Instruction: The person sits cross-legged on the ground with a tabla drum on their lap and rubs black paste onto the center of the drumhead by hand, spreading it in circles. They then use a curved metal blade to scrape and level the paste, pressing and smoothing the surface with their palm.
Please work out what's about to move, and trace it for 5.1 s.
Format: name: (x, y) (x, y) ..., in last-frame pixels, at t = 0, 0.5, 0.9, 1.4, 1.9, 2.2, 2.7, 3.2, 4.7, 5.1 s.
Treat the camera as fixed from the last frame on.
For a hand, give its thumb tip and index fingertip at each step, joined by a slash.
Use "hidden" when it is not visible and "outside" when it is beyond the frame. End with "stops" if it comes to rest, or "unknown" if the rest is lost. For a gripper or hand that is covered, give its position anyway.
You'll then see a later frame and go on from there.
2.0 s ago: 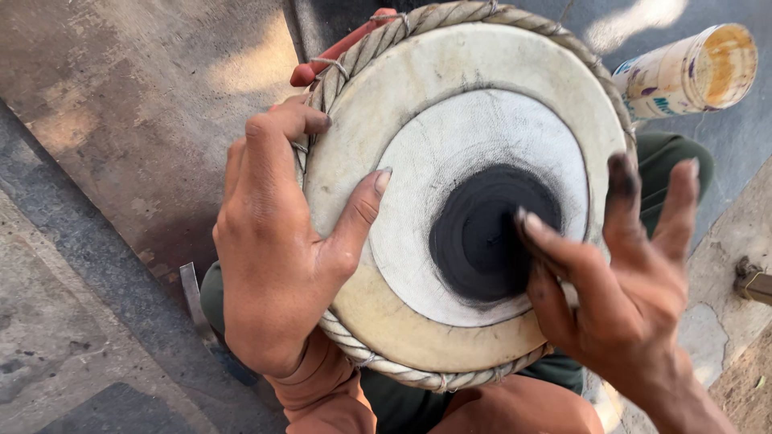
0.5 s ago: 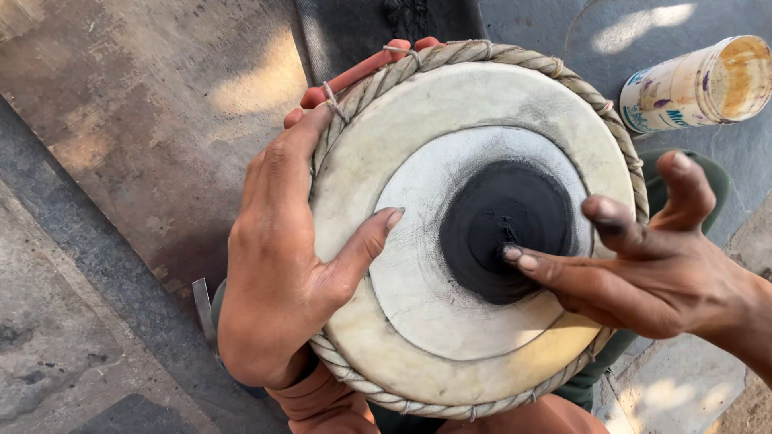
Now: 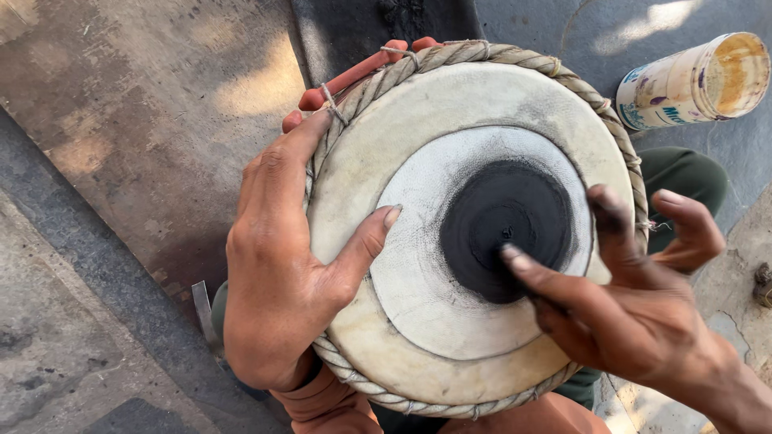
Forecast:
tabla drum with black center spot: (474, 231) (470, 234) (472, 233) (474, 230) (478, 233) (481, 231) (478, 230) (477, 230) (498, 220) (499, 223)
left hand: (388, 215)/(315, 115) (390, 217)/(320, 118) (383, 215)/(317, 117) (386, 213)/(316, 114) (386, 214)/(318, 120) (389, 209)/(317, 117) (387, 213)/(317, 123) (386, 218)/(308, 129) (411, 208)/(344, 107) (412, 209)/(342, 106)
right hand: (540, 276)/(509, 249) (519, 250)/(508, 217) (524, 269)/(512, 240) (532, 268)/(512, 233) (534, 272)/(512, 249) (523, 272)/(505, 247) (526, 246)/(512, 211) (547, 270)/(564, 243) (527, 260)/(504, 236) (519, 264)/(499, 237)

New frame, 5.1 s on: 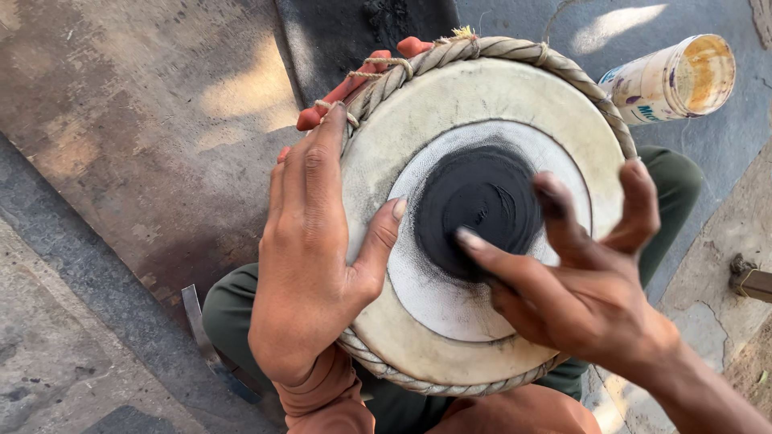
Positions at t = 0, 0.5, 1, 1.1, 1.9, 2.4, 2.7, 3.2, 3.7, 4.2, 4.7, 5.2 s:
tabla drum with black center spot: (482, 216) (481, 216) (483, 217) (483, 215) (481, 217) (481, 219) (481, 212) (493, 208) (493, 208) (489, 217) (494, 224) (501, 209)
left hand: (400, 205)/(329, 106) (397, 208)/(332, 108) (395, 209)/(327, 107) (395, 207)/(330, 105) (392, 210)/(331, 110) (387, 215)/(327, 119) (364, 221)/(277, 146) (420, 206)/(341, 99) (411, 201)/(340, 103) (406, 197)/(341, 102) (388, 200)/(318, 109) (396, 184)/(326, 96)
right hand: (504, 258)/(484, 231) (502, 235)/(485, 202) (493, 261)/(472, 239) (488, 245)/(465, 217) (502, 225)/(486, 195) (547, 268)/(553, 238) (579, 233)/(594, 195) (496, 261)/(464, 242) (497, 262)/(471, 239) (483, 347)/(444, 256) (569, 253)/(571, 214) (535, 261)/(507, 229)

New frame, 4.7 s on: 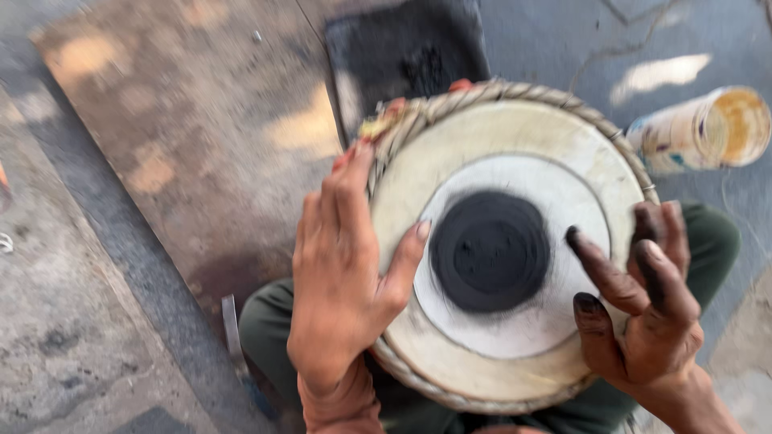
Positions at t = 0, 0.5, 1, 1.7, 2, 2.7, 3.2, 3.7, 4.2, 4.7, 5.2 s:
tabla drum with black center spot: (509, 250) (515, 237) (508, 232) (506, 231) (507, 230) (503, 226) (503, 227) (507, 226) (505, 226) (509, 226) (513, 228)
left hand: (413, 223)/(359, 143) (421, 210)/(366, 133) (426, 210)/(370, 130) (428, 208)/(376, 129) (426, 212)/(378, 133) (424, 210)/(375, 133) stops
right hand: (588, 287)/(587, 248) (554, 294)/(525, 259) (524, 304)/(496, 268) (531, 292)/(507, 260) (546, 276)/(521, 245) (544, 269)/(519, 238) (536, 282)/(519, 254) (513, 287)/(495, 265) (525, 272)/(509, 245) (536, 284)/(524, 257) (520, 312)/(503, 283)

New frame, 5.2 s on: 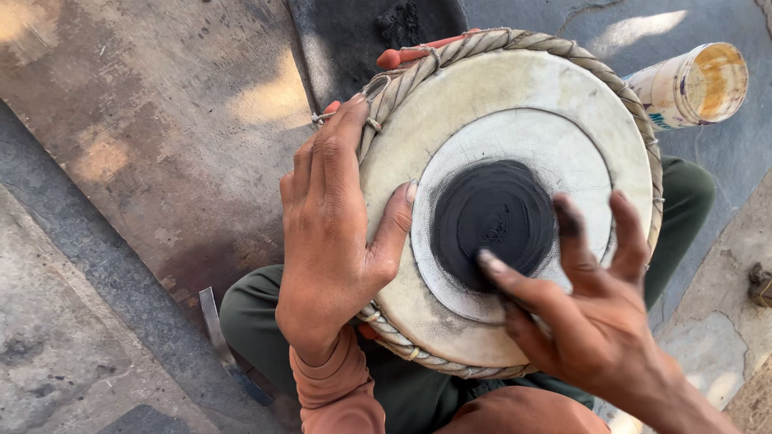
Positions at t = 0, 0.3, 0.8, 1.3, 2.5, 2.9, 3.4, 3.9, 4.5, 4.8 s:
tabla drum with black center spot: (507, 204) (503, 203) (497, 185) (504, 175) (498, 180) (497, 181) (506, 178) (502, 179) stops
left hand: (406, 192)/(354, 101) (407, 191)/(356, 101) (335, 168)/(273, 134) (419, 184)/(348, 108) (414, 196)/(363, 132) (412, 193)/(370, 139) (415, 185)/(371, 147) (415, 187)/(373, 147) (413, 191)/(373, 160) (415, 187)/(374, 160)
right hand: (513, 288)/(496, 260) (558, 269)/(555, 235) (572, 232)/(583, 198) (514, 256)/(490, 228) (546, 245)/(540, 221) (530, 228)/(518, 205) (531, 228)/(515, 205) (534, 235)/(516, 209) (532, 258)/(523, 239) (534, 250)/(520, 225)

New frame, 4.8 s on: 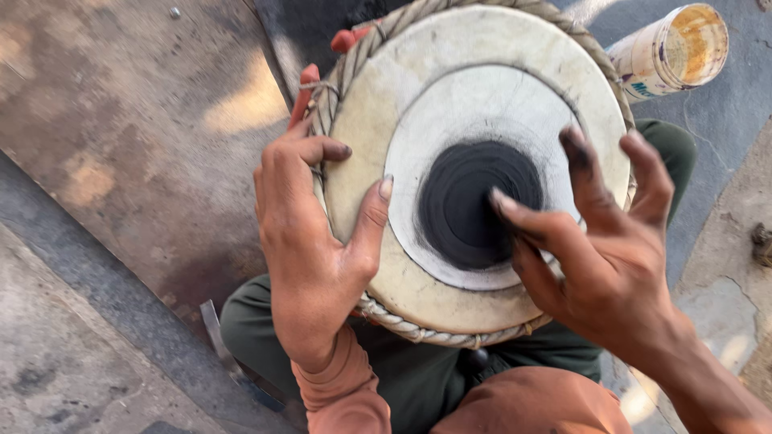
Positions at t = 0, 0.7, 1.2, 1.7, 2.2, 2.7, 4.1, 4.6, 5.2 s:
tabla drum with black center spot: (473, 169) (475, 170) (475, 169) (473, 166) (465, 185) (466, 182) (463, 185) (476, 190) (520, 269)
left hand: (391, 181)/(346, 159) (387, 189)/(345, 178) (387, 189)/(351, 185) (372, 202)/(329, 196) (399, 216)/(311, 146) (410, 210)/(326, 145) (417, 207)/(344, 141) (370, 219)/(307, 165) (184, 289)/(138, 231)
right hand: (519, 233)/(502, 209) (520, 225)/(515, 198) (505, 248)/(499, 222) (584, 238)/(602, 200) (541, 248)/(524, 234) (522, 238)/(492, 226) (531, 258)/(515, 235) (547, 306)/(525, 246) (395, 345)/(368, 367)

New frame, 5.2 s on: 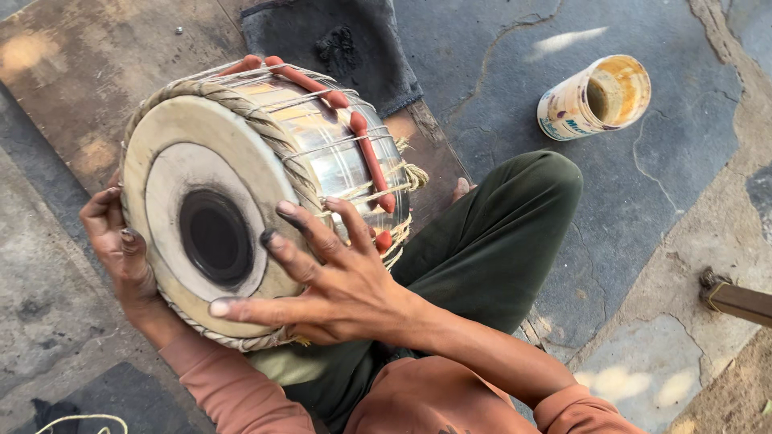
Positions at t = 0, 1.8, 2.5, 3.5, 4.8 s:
tabla drum with black center spot: (247, 207) (334, 153) (334, 162) stops
curved metal blade: (174, 305) (174, 305) hidden (411, 318) (502, 291)
left hand: (136, 238)/(115, 192) (279, 203)/(257, 171) (256, 342)/(230, 329) (337, 343)/(328, 327) (450, 312)/(442, 324)
right hand: (286, 303)/(245, 306) (504, 345)/(527, 341) (494, 296)/(518, 290) (397, 352)/(380, 267) (493, 288)/(478, 236)

